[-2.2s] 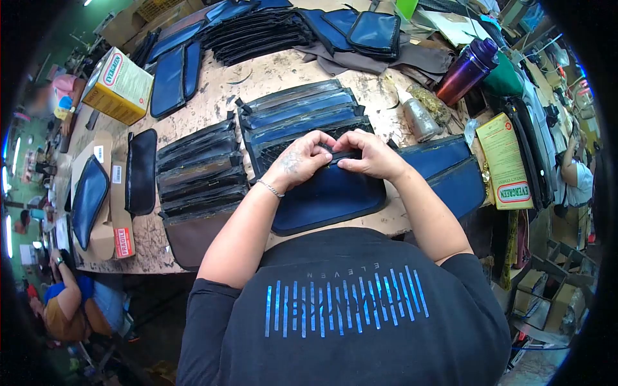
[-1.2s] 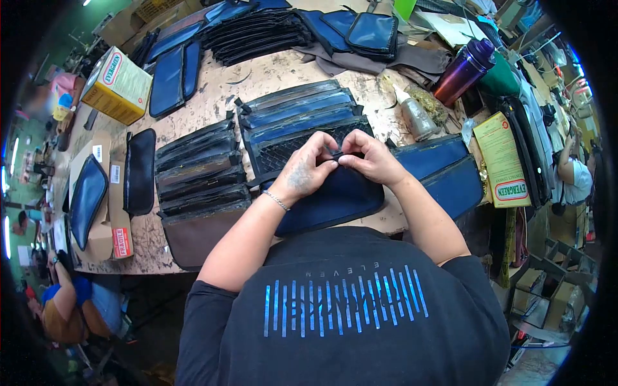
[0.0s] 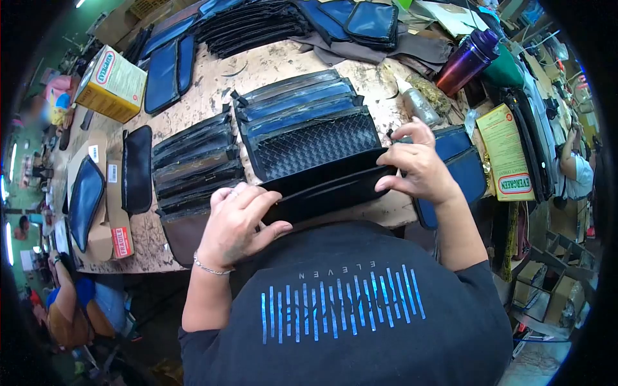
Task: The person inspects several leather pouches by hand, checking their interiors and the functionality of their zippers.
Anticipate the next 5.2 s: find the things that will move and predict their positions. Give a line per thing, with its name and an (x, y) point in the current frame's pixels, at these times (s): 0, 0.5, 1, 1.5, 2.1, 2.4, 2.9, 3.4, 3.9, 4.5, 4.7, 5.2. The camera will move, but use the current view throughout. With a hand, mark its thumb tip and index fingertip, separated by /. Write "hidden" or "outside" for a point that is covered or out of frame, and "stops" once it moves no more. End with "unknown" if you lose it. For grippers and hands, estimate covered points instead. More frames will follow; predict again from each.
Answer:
blue leather pouch with black trim: (326, 189) (321, 168) (319, 169) (312, 164) (322, 175) (322, 179) (327, 180) (334, 112) (360, 14) stops
black woven and blue leather pouch: (314, 145) (314, 145) (314, 145) (314, 145) (314, 145) (314, 145) (314, 145) (314, 145) (314, 145) (320, 153) (313, 166) (380, 296)
left hand: (288, 226)/(278, 200) (257, 152)/(257, 136) (269, 185)/(246, 159) (254, 187)/(243, 166) (255, 176)/(253, 168) (256, 179)/(259, 173) (256, 181)/(264, 173) (254, 187)/(245, 162) (270, 194)/(273, 201) (301, 198)/(299, 185) (305, 188)/(297, 163) (293, 206)/(268, 164)
right hand: (378, 189)/(386, 163) (375, 134)/(369, 112) (364, 150)/(378, 139) (370, 153)/(367, 135) (375, 145)/(370, 138) (372, 145)/(367, 141) (374, 145)/(364, 141) (392, 91)/(384, 80) (382, 103)/(380, 99) (356, 144)/(363, 123) (343, 184)/(339, 155) (393, 256)/(389, 221)

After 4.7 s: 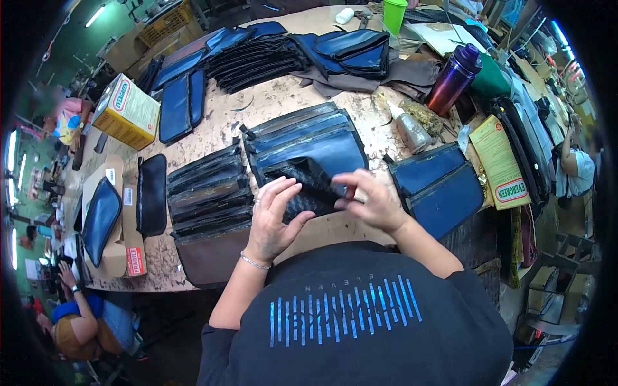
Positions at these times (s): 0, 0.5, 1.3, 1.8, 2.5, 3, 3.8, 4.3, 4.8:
black woven and blue leather pouch: (309, 187) (333, 224) (366, 221) (378, 202) (392, 199) (388, 200) (383, 202) (383, 207) (377, 207)
left hand: (308, 211)/(300, 188) (299, 227)/(275, 190) (217, 227)/(244, 220) (364, 167)/(348, 161) (382, 188)/(366, 181) (379, 191)/(366, 184) (367, 191)/(362, 183) (365, 197)/(361, 190) (362, 196)/(359, 190)
right hand: (342, 206)/(336, 180) (385, 263)/(376, 230) (420, 198)/(413, 167) (375, 184)/(373, 156) (392, 184)/(384, 178) (388, 180)/(386, 180) (377, 175)/(372, 180) (379, 189)/(372, 179) (376, 191)/(382, 185)

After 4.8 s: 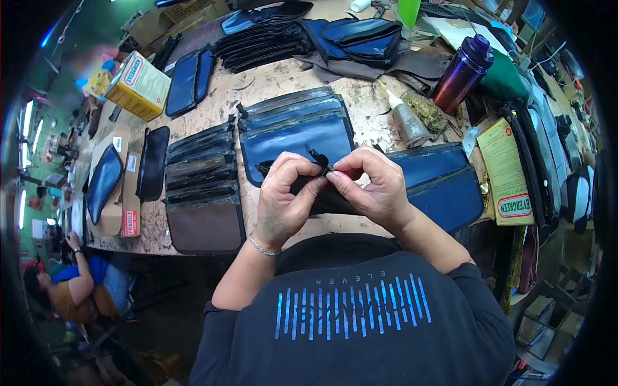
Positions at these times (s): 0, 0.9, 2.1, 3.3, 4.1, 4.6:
black woven and blue leather pouch: (326, 193) (332, 199) (288, 187) (336, 206) (341, 203) (336, 223)
left hand: (323, 181)/(318, 174) (324, 185)/(320, 183) (345, 194)/(343, 190) (336, 207)/(332, 205) (335, 198)/(332, 195) (339, 216)/(336, 212)
right hand: (334, 177)/(341, 170) (336, 178)/(335, 178) (367, 197)/(371, 189) (354, 194)/(350, 198) (349, 187)/(351, 191) (346, 202)/(341, 188)

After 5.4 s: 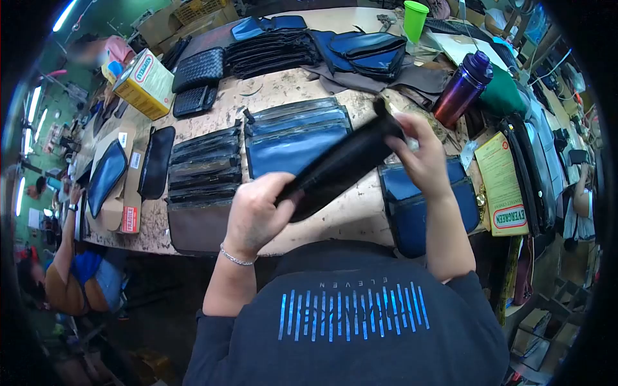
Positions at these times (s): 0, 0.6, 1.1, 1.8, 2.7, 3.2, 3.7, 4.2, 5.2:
black woven and blue leather pouch: (338, 166) (315, 146) (333, 156) (324, 169) (302, 176) (304, 180) (317, 174) (346, 176) (324, 175)
left hand: (295, 191)/(294, 178) (295, 155)/(286, 135) (340, 150)/(329, 133) (336, 171)/(341, 167) (340, 193)/(352, 187) (345, 201)/(356, 195) (352, 222)/(365, 217) (360, 233)/(367, 222) (354, 236)/(354, 216)
right hand: (384, 145)/(397, 117) (336, 171)/(326, 152) (350, 175)/(341, 153) (357, 183)/(351, 157) (358, 177)/(352, 168) (369, 186)/(354, 175) (371, 188)/(365, 177) (374, 156)/(374, 147) (343, 155)/(349, 144)

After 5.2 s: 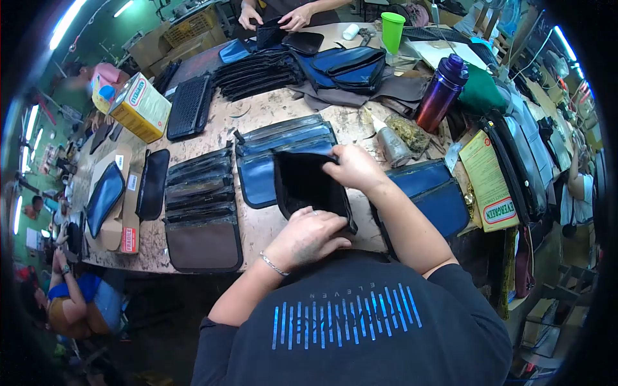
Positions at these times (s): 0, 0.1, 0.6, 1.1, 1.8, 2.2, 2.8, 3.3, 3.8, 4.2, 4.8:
black woven and blue leather pouch: (311, 188) (307, 198) (269, 219) (242, 252) (218, 184) (248, 170) (244, 167) (241, 165) (243, 163) (236, 156) (236, 163)
left hand: (343, 243)/(342, 225) (336, 247)/(338, 237) (257, 245)/(265, 234) (231, 278)/(238, 255) (235, 196)/(226, 180) (261, 167)/(251, 172) (267, 176)/(255, 171) (257, 169)/(251, 168) (259, 168)/(254, 166) (257, 166)/(258, 160) (258, 169)/(264, 167)
right hand: (328, 168)/(334, 157) (318, 176)/(332, 149) (338, 214)/(341, 206) (334, 215)/(338, 210) (334, 210)/(337, 206) (272, 171)/(274, 161) (266, 157)/(268, 149) (266, 167)/(264, 149) (270, 164)/(269, 149) (273, 163)/(261, 145) (269, 165)/(266, 140)

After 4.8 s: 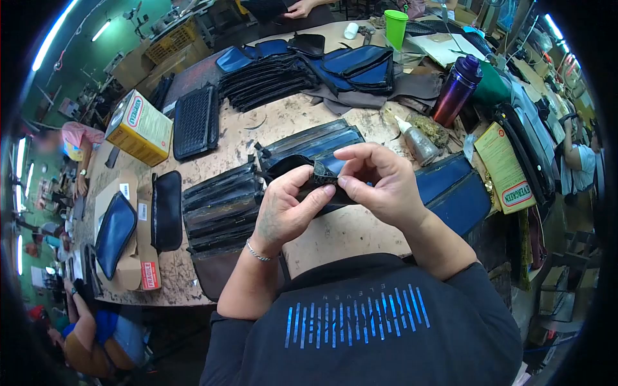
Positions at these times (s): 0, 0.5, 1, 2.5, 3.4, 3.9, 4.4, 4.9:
black woven and blue leather pouch: (317, 185) (314, 179) (324, 191) (339, 185) (341, 207) stops
left hand: (332, 188)/(333, 185) (344, 199)/(333, 194) (346, 213)/(337, 201) (349, 217)/(328, 184) (269, 192)/(309, 152) (305, 187)/(329, 152) (278, 183)/(314, 155) (345, 206)/(354, 183)
right hand: (345, 182)/(338, 156) (341, 188)/(340, 164) (341, 184)/(336, 160) (369, 189)/(360, 181) (322, 233)/(321, 182) (299, 247)/(283, 182) (314, 227)/(304, 186) (325, 218)/(321, 159)

